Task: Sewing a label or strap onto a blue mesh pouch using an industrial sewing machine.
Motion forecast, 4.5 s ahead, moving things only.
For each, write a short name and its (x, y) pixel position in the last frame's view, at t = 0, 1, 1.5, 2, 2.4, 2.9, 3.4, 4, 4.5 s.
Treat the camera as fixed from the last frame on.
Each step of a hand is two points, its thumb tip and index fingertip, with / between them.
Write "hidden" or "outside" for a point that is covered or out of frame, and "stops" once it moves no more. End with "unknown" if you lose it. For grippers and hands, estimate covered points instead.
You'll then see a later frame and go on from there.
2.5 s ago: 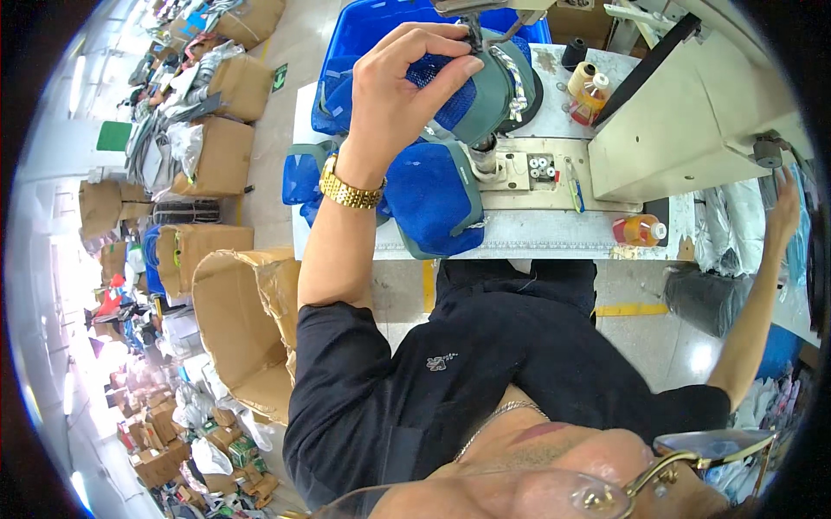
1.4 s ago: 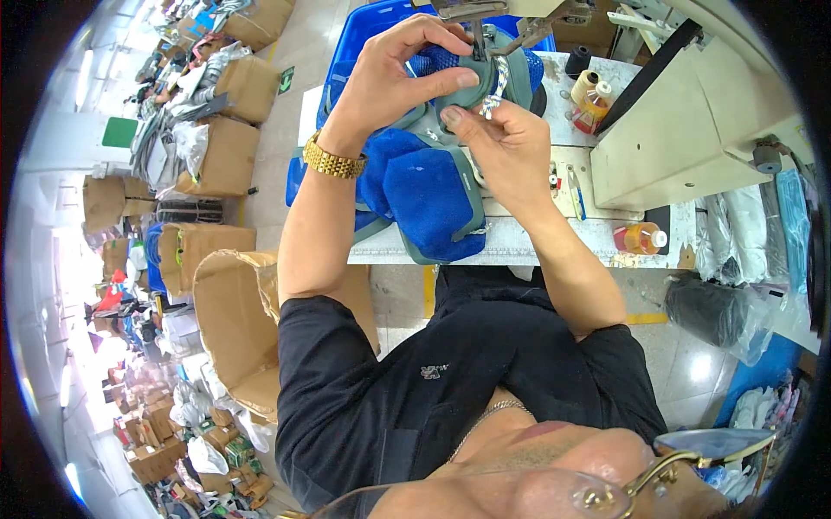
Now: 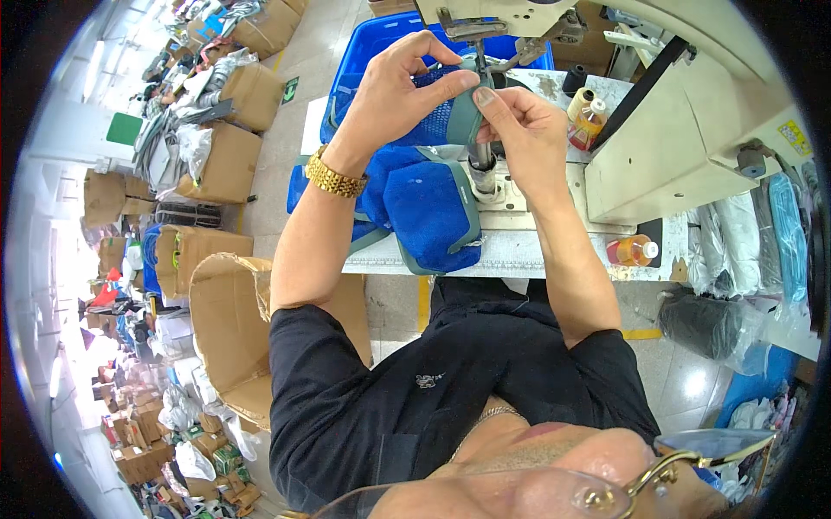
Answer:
blue mesh pouch with grey trim: (435, 110) (412, 130) (414, 121) (420, 120) (425, 114) (434, 118) (435, 113) (436, 124) (441, 137)
left hand: (471, 80)/(454, 65) (465, 112)/(468, 79) (471, 107)/(466, 67) (473, 93)/(465, 57) (472, 126)/(469, 71) (474, 108)/(467, 56) (471, 102)/(466, 54) (474, 80)/(485, 51) (463, 69)/(489, 59)
right hand: (477, 95)/(474, 107) (474, 137)/(464, 123) (479, 144)/(464, 126) (484, 121)/(466, 106) (488, 119)/(471, 106) (487, 117)/(470, 106) (470, 120)/(460, 111) (463, 107)/(474, 131) (472, 98)/(490, 123)

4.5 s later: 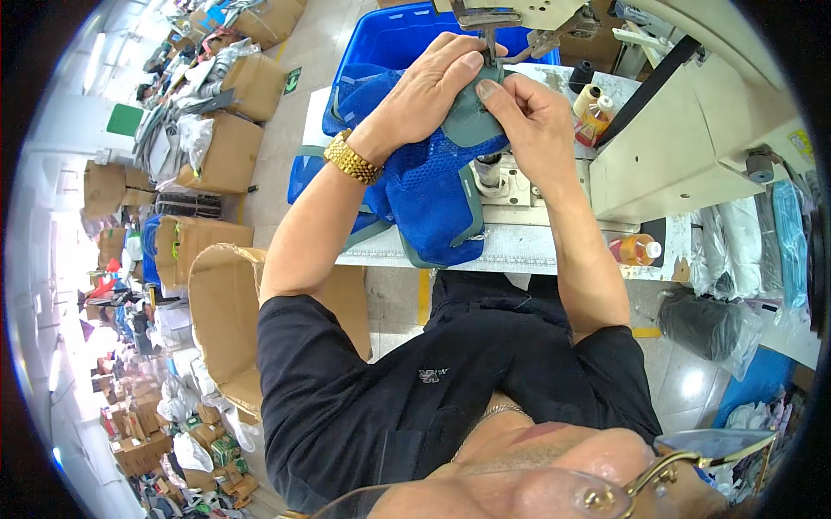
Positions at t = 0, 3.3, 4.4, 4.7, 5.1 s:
blue mesh pouch with grey trim: (448, 130) (497, 195) (463, 74) hidden hidden
left hand: (472, 61)/(499, 52) (501, 180)/(486, 169) (455, 37)/(462, 34) unknown

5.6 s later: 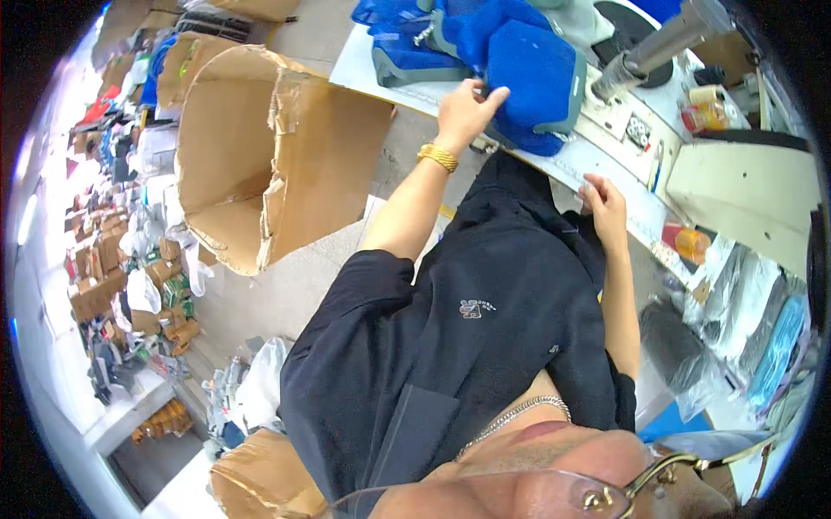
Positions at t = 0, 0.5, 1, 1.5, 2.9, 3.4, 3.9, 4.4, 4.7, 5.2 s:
blue mesh pouch with grey trim: (535, 84) (550, 91) (585, 139) (585, 135) (653, 216) (660, 273) (751, 162) (745, 78) hidden hidden
left hand: (503, 95)/(479, 88) (558, 144)/(556, 134) (549, 147)/(545, 134) (535, 149)/(531, 119) (595, 174)/(593, 155) (587, 217)/(591, 197) (668, 107)/(674, 58) (688, 29)/outside (694, 19)/outside (693, 6)/outside
right hand: (586, 187)/(583, 178) (607, 168)/(607, 155) (615, 183)/(615, 174) (607, 174)/(610, 165) (525, 206)/(533, 182) (626, 145)/(618, 153) (718, 44)/(702, 59) (704, 4)/(688, 2) unknown

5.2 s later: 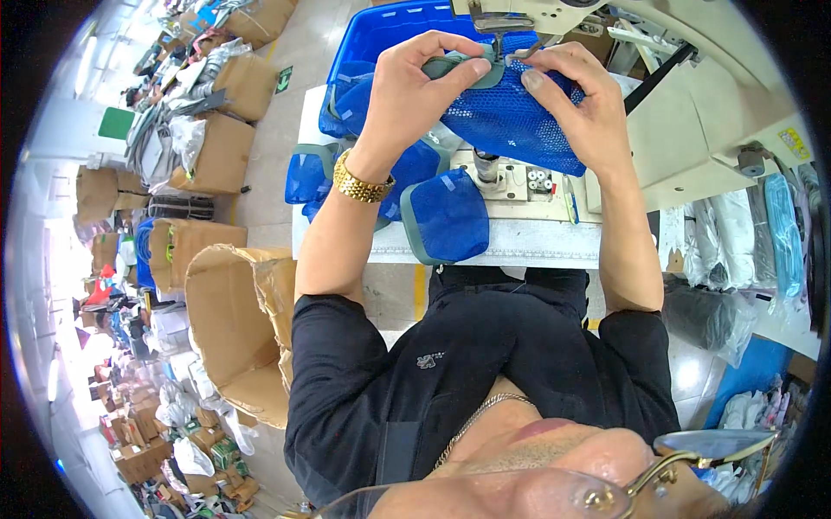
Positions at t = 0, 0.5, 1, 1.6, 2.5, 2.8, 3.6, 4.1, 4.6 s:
blue mesh pouch with grey trim: (517, 114) (514, 107) (508, 106) (504, 102) (505, 94) (500, 93) (489, 82) (499, 83) (495, 78)
left hand: (484, 68)/(478, 52) (483, 60)/(478, 50) (482, 63)/(473, 55) (477, 69)/(477, 55) (480, 63)/(470, 56) (480, 65)/(468, 62) (454, 114)/(478, 81) (462, 95)/(489, 79) (470, 107)/(490, 93)
right hand: (530, 79)/(525, 61) (524, 62)/(525, 60) (517, 72)/(521, 65) (519, 74)/(514, 61) (514, 55)/(502, 43) (513, 48)/(503, 37) (525, 127)/(491, 116) (542, 136)/(514, 124) (543, 126)/(515, 118)

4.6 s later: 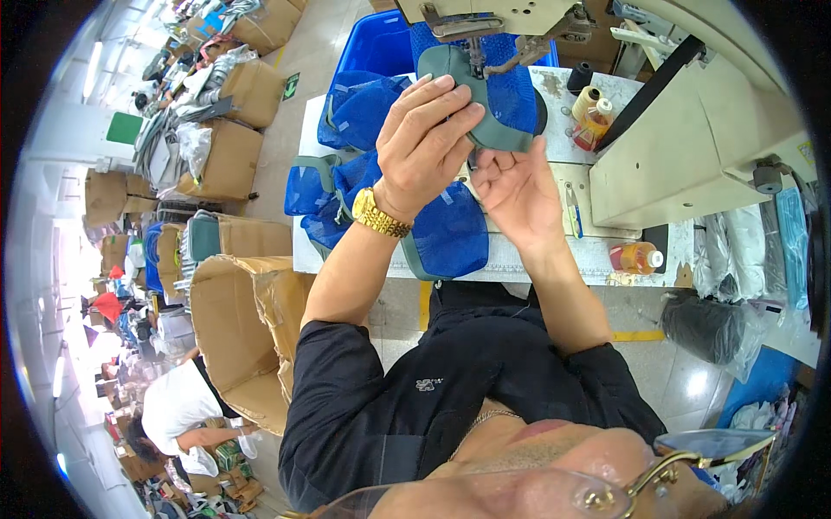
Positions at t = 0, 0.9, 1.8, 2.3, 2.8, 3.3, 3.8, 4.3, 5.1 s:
blue mesh pouch with grey trim: (487, 88) (497, 93) (534, 105) (540, 125) (529, 118) (538, 133) (537, 149) (538, 141) (536, 117)
left hand: (460, 121)/(479, 107) (470, 112)/(479, 96) (464, 112)/(475, 93) (465, 107)/(465, 82) (464, 110)/(473, 97) (457, 97)/(471, 80) stops
right hand: (541, 139)/(510, 131) (551, 124)/(521, 114) (553, 162)/(517, 148) (547, 200)/(520, 196) (573, 161)/(584, 137) (584, 189)/(582, 183) (574, 215)/(591, 170) (580, 199)/(607, 139) (585, 153)/(604, 96)

